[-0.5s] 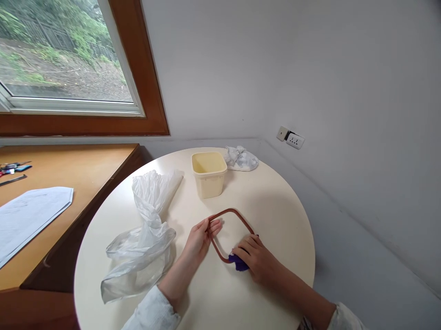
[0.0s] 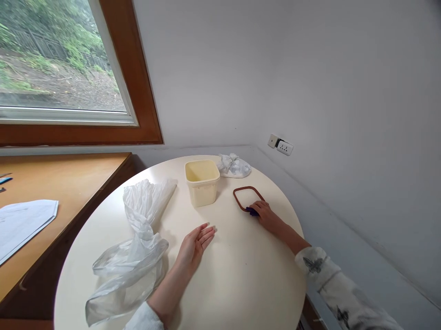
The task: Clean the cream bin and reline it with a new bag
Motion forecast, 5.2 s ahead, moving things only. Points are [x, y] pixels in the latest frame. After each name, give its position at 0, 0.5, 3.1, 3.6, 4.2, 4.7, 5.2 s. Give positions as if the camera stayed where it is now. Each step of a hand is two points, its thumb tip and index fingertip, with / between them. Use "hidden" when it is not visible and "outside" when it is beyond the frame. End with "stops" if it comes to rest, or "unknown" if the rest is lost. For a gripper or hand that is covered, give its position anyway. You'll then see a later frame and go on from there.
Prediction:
dark purple cloth: [253, 211] [271, 197] [260, 239] stops
large translucent white bag: [138, 246] [138, 246] [197, 239] [193, 237] [201, 242] [209, 234] [256, 131]
left hand: [203, 228]/[207, 225] [203, 229]/[207, 228] [172, 266]/[185, 251] [163, 261]/[168, 268] [179, 245]/[188, 252] [171, 261]/[178, 261] [176, 171]/[182, 161]
right hand: [262, 215]/[248, 209] [272, 195]/[267, 191] [198, 239]/[197, 235] [234, 207]/[228, 205] [211, 292]/[179, 261] [223, 219]/[218, 224] [254, 128]/[256, 128]

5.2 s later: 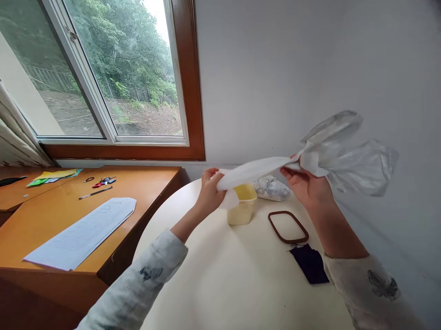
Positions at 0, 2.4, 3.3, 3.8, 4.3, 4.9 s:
large translucent white bag: [303, 162] [237, 206] [242, 227] [245, 249] [232, 239] [234, 233]
left hand: [223, 188]/[228, 180] [214, 210]/[219, 205] [185, 244]/[184, 219] [194, 260]/[199, 248] [194, 238]/[195, 228] [220, 208]/[219, 213]

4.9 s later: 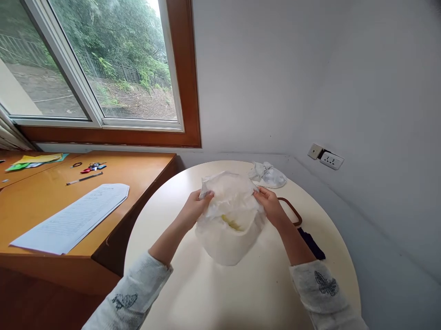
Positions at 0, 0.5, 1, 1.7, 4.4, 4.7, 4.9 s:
large translucent white bag: [230, 216] [230, 234] [229, 239] [229, 245] [220, 253] stops
cream plastic bin: [231, 227] [231, 227] [231, 227] [230, 233] [234, 246] stops
left hand: [216, 192]/[216, 198] [216, 202]/[216, 207] [208, 215]/[197, 203] [231, 242]/[212, 198] [237, 270]/[240, 278] stops
right hand: [254, 191]/[251, 193] [242, 195]/[243, 203] [249, 200]/[248, 195] [251, 240]/[260, 193] unknown

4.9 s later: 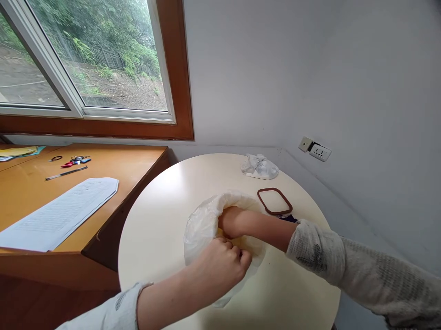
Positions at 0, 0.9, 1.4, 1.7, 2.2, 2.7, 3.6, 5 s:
brown square bin rim: [274, 202] [274, 202] [274, 202] [274, 202] [274, 202] [276, 200] [272, 179] [227, 194]
large translucent white bag: [217, 240] [222, 243] [223, 245] [225, 245] [231, 242] [234, 225] [223, 225] [223, 225]
cream plastic bin: [231, 234] [230, 231] [229, 231] [228, 230] [229, 224] [226, 206] [224, 212] [224, 212]
left hand: [235, 256]/[238, 264] [231, 250]/[232, 252] [230, 251]/[233, 251] [233, 249]/[233, 247] [235, 235]/[231, 237] [236, 211]/[232, 207] [207, 220]/[217, 209] [203, 189]/[195, 171]

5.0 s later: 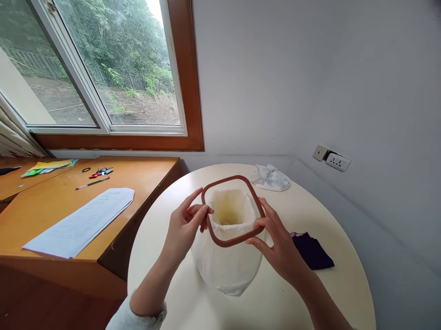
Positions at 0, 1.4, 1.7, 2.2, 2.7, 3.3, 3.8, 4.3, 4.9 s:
large translucent white bag: [229, 247] [229, 247] [229, 247] [229, 247] [226, 246] [227, 242] [226, 239] stops
left hand: [208, 206]/[202, 187] [215, 213]/[211, 193] [214, 214]/[212, 195] [217, 213]/[213, 195] [215, 213]/[215, 196] [214, 212]/[215, 199] stops
right hand: [250, 236]/[254, 232] [241, 226]/[245, 218] [247, 223]/[246, 205] [249, 216]/[245, 203] [249, 206]/[240, 196] [251, 205]/[240, 203] [254, 207]/[242, 204] stops

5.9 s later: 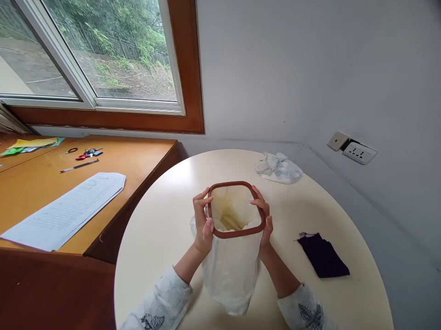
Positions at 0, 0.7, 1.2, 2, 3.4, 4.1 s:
brown square bin rim: [236, 209] [235, 210] [232, 209] [228, 209] [313, 176] [319, 182]
large translucent white bag: [231, 260] [230, 262] [226, 260] [214, 252] [290, 202] [304, 211]
cream plastic bin: [234, 234] [233, 235] [230, 233] [225, 227] [305, 198] [314, 206]
left hand: [211, 217]/[213, 201] [209, 218]/[212, 200] [207, 212]/[210, 196] [188, 200]/[189, 201] [183, 202]/[184, 202] [189, 204]/[186, 207]
right hand: [270, 214]/[251, 206] [269, 214]/[252, 206] [263, 212]/[252, 197] [212, 236]/[222, 230] [304, 192]/[310, 191] [262, 215]/[255, 201]

